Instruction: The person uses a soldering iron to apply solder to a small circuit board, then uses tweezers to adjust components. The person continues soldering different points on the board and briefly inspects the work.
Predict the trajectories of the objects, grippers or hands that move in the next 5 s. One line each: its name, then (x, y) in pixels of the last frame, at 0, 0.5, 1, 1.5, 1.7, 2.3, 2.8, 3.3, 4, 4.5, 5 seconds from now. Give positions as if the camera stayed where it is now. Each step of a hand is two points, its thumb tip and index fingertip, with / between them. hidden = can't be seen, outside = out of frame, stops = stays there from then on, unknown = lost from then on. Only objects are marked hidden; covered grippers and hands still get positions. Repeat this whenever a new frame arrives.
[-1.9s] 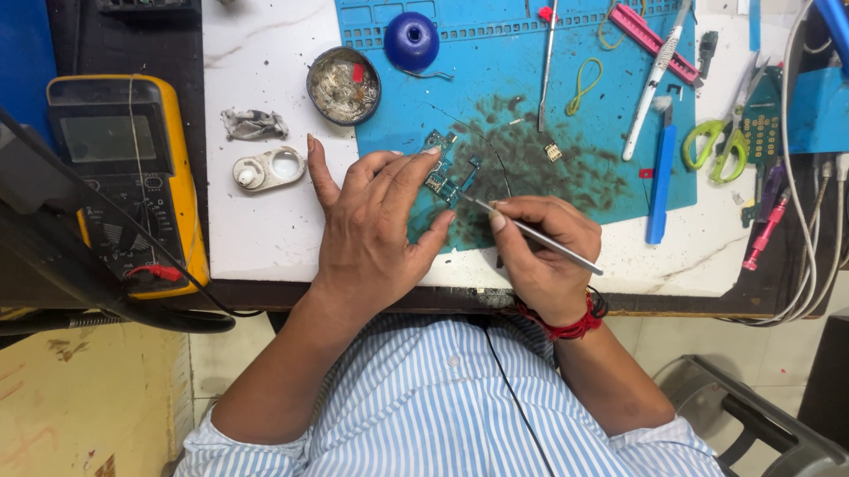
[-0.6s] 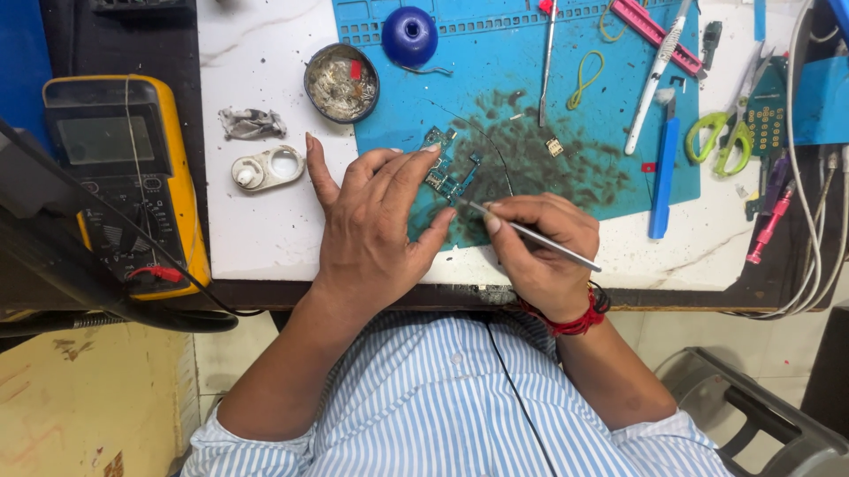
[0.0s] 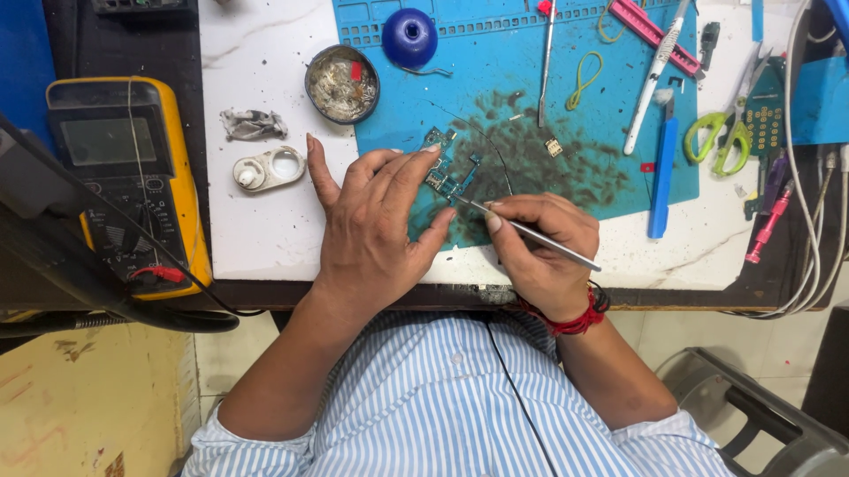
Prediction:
silver metal tweezers: (531, 233) (533, 232) (537, 231) (581, 204) (547, 221) (553, 206) (510, 225) (510, 225) (513, 222) (510, 226) (517, 211)
left hand: (451, 215)/(431, 148) (450, 216)/(431, 148) (457, 224)/(442, 169) (450, 240)/(437, 231) (432, 236)/(402, 243) (447, 198)/(449, 129) (445, 209)/(412, 147) stops
right hand: (497, 214)/(499, 205) (496, 214)/(500, 204) (505, 226)/(507, 210) (573, 196)/(563, 184) (529, 213)/(533, 191) (539, 208)/(543, 179) (494, 219)/(499, 196) (493, 216)/(494, 197) (493, 215)/(495, 193) (490, 216)/(495, 194) (502, 210)/(506, 189)

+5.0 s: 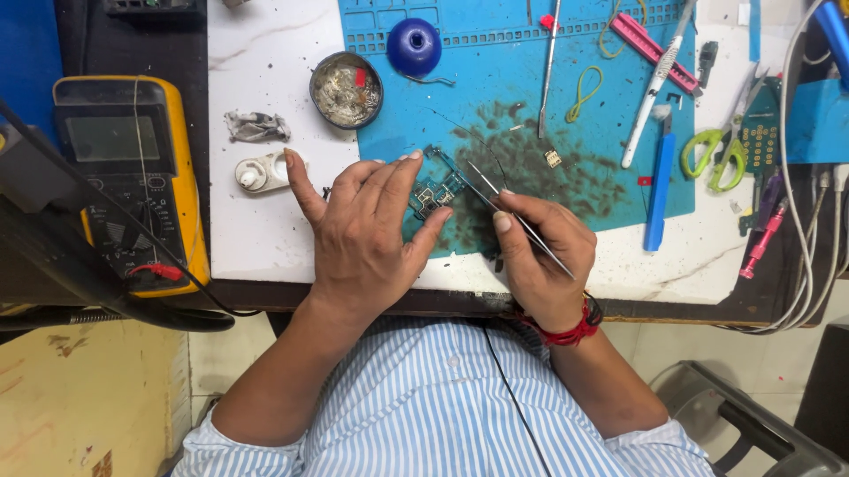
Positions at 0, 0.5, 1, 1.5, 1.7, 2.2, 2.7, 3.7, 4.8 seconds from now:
silver metal tweezers: (516, 220) (589, 185) (326, 35) (324, 36) (323, 38) (465, 145) (586, 235) (529, 242) (525, 242)
left hand: (448, 215)/(413, 158) (456, 240)/(433, 229) (457, 234)/(428, 220) (452, 227)/(430, 212) (452, 227)/(429, 212) (450, 225)/(429, 199) (451, 221)/(428, 177) (446, 216)/(429, 187) (446, 216)/(430, 187)
right hand: (502, 219)/(506, 198) (581, 184)/(569, 185) (292, 48)/(349, 56) (297, 51)/(346, 57) (295, 52)/(346, 55) (473, 102)/(458, 104) (534, 212)/(544, 190) (492, 225)/(499, 203) (486, 227)/(493, 202)

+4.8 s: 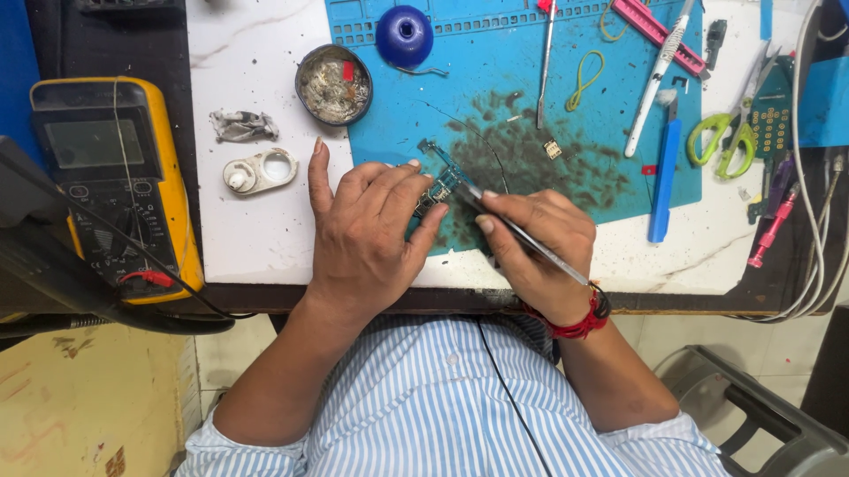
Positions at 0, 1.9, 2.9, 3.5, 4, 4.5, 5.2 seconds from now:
silver metal tweezers: (524, 235) hidden (579, 73) stops
dark gray soldering iron: hidden hidden (556, 237) (535, 266) stops
left hand: (442, 211)/(424, 181) (434, 235)/(420, 200) (437, 227)/(422, 190) (431, 217)/(426, 201) (431, 216)/(426, 201) unknown

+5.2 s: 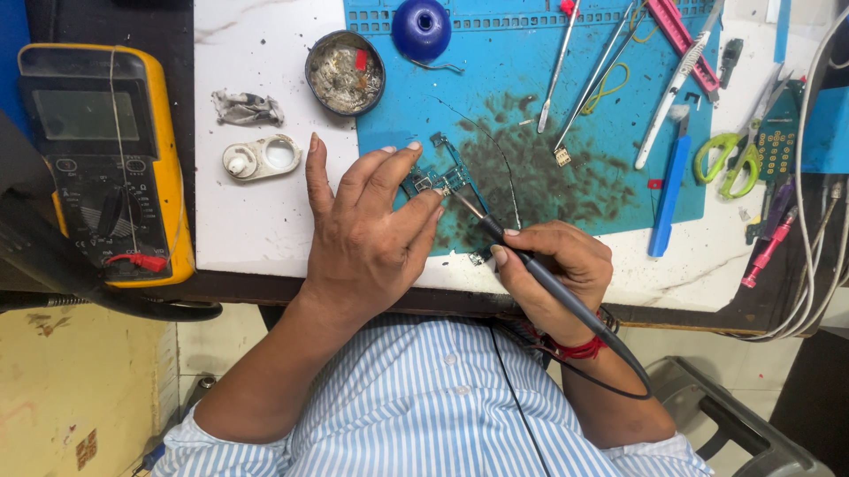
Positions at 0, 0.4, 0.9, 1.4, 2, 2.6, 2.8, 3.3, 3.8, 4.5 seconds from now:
small blue circuit board: (450, 179) (450, 179) (447, 179) (448, 179) (448, 180) (456, 196) (459, 196) (462, 187) stops
dark gray soldering iron: (536, 269) (536, 269) (537, 271) (539, 272) (541, 272) (519, 289) (547, 265) (553, 273) (540, 267) (537, 266)
right hand: (499, 252)/(510, 235) (500, 251)/(511, 236) (500, 252)/(511, 236) (501, 250)/(512, 236) (509, 247)/(516, 234) (482, 282)/(497, 238) (523, 273)/(539, 217) (512, 243)/(523, 228) (492, 238)/(504, 224) (492, 239)/(503, 223)

